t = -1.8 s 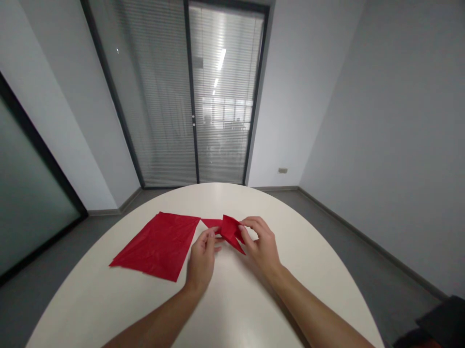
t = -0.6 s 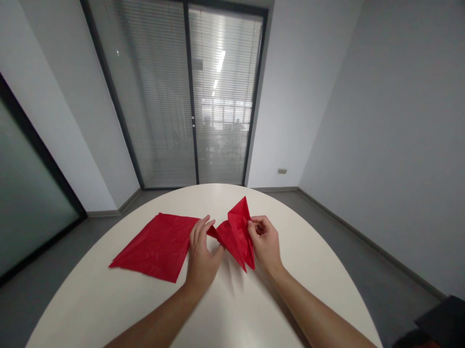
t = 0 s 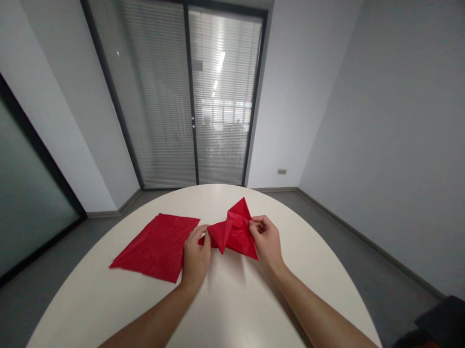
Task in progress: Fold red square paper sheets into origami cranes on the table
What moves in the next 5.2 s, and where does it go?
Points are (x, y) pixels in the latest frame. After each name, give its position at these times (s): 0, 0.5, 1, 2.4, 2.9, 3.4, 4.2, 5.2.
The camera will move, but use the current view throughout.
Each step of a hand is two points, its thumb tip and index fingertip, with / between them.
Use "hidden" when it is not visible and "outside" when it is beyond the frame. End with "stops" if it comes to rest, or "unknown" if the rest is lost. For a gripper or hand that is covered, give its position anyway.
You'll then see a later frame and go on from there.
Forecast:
red square paper sheet: (233, 231) (232, 232) (235, 235) (226, 248) (182, 249) (149, 250) (154, 239) (141, 227)
stack of red paper sheets: (158, 246) (158, 246) (158, 246) (158, 246) (158, 246) (158, 246) (183, 252) (141, 233)
left hand: (207, 231)/(213, 228) (202, 227)/(207, 231) (214, 232)/(211, 220) (199, 222)/(196, 220) unknown
right hand: (250, 221)/(249, 222) (257, 216)/(258, 218) (254, 218)/(256, 221) (250, 240)/(247, 235) (248, 229)/(243, 226) (246, 231)/(243, 228) (245, 233)/(242, 231) (235, 240)/(241, 226)

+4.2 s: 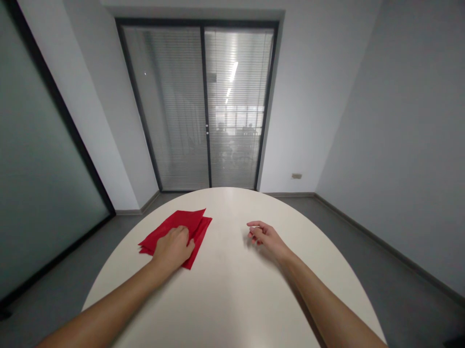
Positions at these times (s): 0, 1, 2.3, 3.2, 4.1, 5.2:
red square paper sheet: (174, 228) (163, 220) (163, 220) (163, 219) (169, 218) (172, 215)
stack of red paper sheets: (196, 240) (163, 225) (163, 225) (163, 223) (169, 219) (173, 210)
left hand: (191, 239)/(188, 241) (211, 227)/(206, 217) (216, 226)/(213, 215) (199, 222)/(190, 215) (194, 220)/(193, 215) (191, 219)/(193, 219)
right hand: (249, 228)/(247, 227) (241, 236)/(248, 224) (234, 228)/(238, 216) stops

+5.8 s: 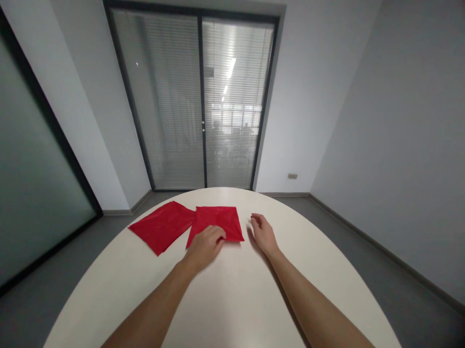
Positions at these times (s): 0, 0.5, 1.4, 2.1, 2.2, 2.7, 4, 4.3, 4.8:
red square paper sheet: (216, 223) (228, 233) (230, 240) (239, 252) (239, 252) (233, 245) (235, 243) stops
left hand: (223, 240)/(226, 239) (226, 248)/(223, 231) (216, 229)/(215, 218) (231, 247)/(230, 232) (230, 246)/(228, 230) (219, 237)/(213, 224) (227, 243)/(226, 228) (225, 241)/(222, 226) (223, 238)/(225, 224)
right hand: (252, 219)/(250, 215) (246, 220)/(241, 216) (232, 249)/(229, 231) (236, 236)/(237, 224) (241, 233)/(245, 221) (228, 242)/(231, 226) (236, 239)/(241, 223) (239, 238)/(241, 220) (235, 247)/(235, 226)

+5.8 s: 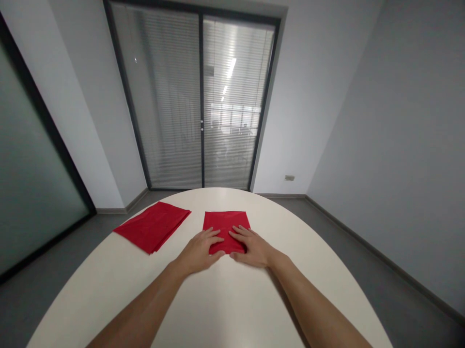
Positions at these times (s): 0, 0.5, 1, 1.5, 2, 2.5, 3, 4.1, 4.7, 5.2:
red square paper sheet: (226, 231) (227, 230) (226, 229) (228, 228) (226, 229) (224, 229) (226, 231) (229, 231) (228, 240) (232, 245)
left hand: (223, 252)/(224, 238) (223, 248)/(225, 242) (219, 249)/(224, 242) (218, 243)/(218, 247) (211, 238)/(214, 239) (206, 230)/(207, 233) (206, 234)/(206, 232) (206, 235)/(206, 218) (210, 239)/(215, 236) (220, 254)/(228, 245)
right hand: (231, 257)/(230, 232) (237, 254)/(232, 238) (244, 247)/(235, 240) (244, 246)/(238, 244) (246, 238)/(243, 242) (247, 230)/(249, 238) (248, 229)/(246, 233) (248, 227)/(247, 228) (246, 233)/(244, 217) (225, 255)/(221, 233)

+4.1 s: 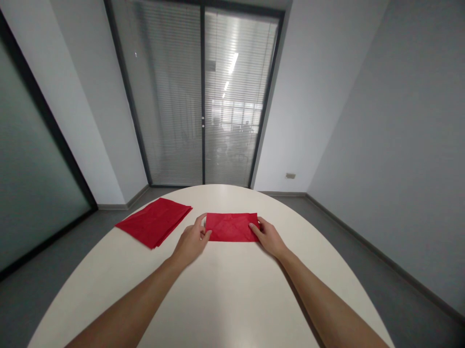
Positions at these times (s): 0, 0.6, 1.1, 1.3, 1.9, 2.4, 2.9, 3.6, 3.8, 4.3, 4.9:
red square paper sheet: (231, 227) (230, 236) (234, 240) (232, 241) (231, 240) (230, 239) (227, 236) (227, 233) (227, 232) (229, 229) (232, 229)
left hand: (208, 230)/(208, 214) (212, 234)/(217, 232) (222, 249)/(230, 241) (221, 250)/(230, 241) (224, 251)/(231, 244) (224, 250)/(229, 240) (226, 255)/(227, 238) (225, 253)/(224, 243) (224, 252)/(224, 244) (219, 248)/(225, 246) (219, 240)/(218, 247)
right hand: (250, 223)/(249, 224) (248, 229)/(246, 214) (227, 251)/(223, 229) (231, 248)/(229, 231) (237, 240)/(235, 226) (239, 244)/(230, 234) (235, 260)/(230, 239) (235, 256)/(231, 238) (235, 256)/(231, 238) (233, 254)/(233, 242) (239, 237)/(236, 237)

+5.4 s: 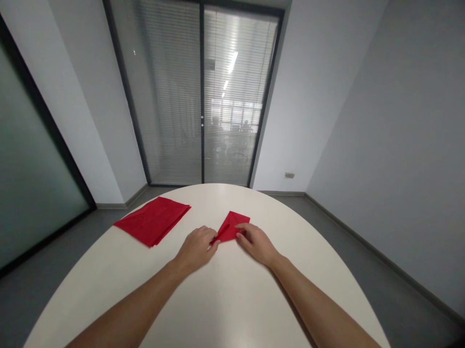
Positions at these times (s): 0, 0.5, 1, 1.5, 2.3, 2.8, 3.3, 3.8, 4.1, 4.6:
red square paper sheet: (231, 227) (231, 225) (228, 227) (228, 233) (229, 231) (231, 231) (230, 236) (231, 237) (228, 236) (227, 235)
left hand: (217, 240)/(216, 242) (213, 231)/(215, 230) (213, 229)/(215, 228) (210, 231)/(215, 229) (214, 233)/(217, 231) (213, 239)/(222, 238) (222, 250)/(230, 246) (223, 247)/(229, 237) (221, 243)/(225, 236) (219, 246)/(223, 235)
right hand: (238, 235)/(235, 229) (239, 233)/(236, 230) (241, 229)/(237, 226) (244, 229)/(240, 228) (242, 229)/(240, 226) (235, 241)/(229, 242) (233, 245)/(226, 232) (232, 249)/(228, 230) (233, 249)/(229, 230) (234, 252)/(228, 236)

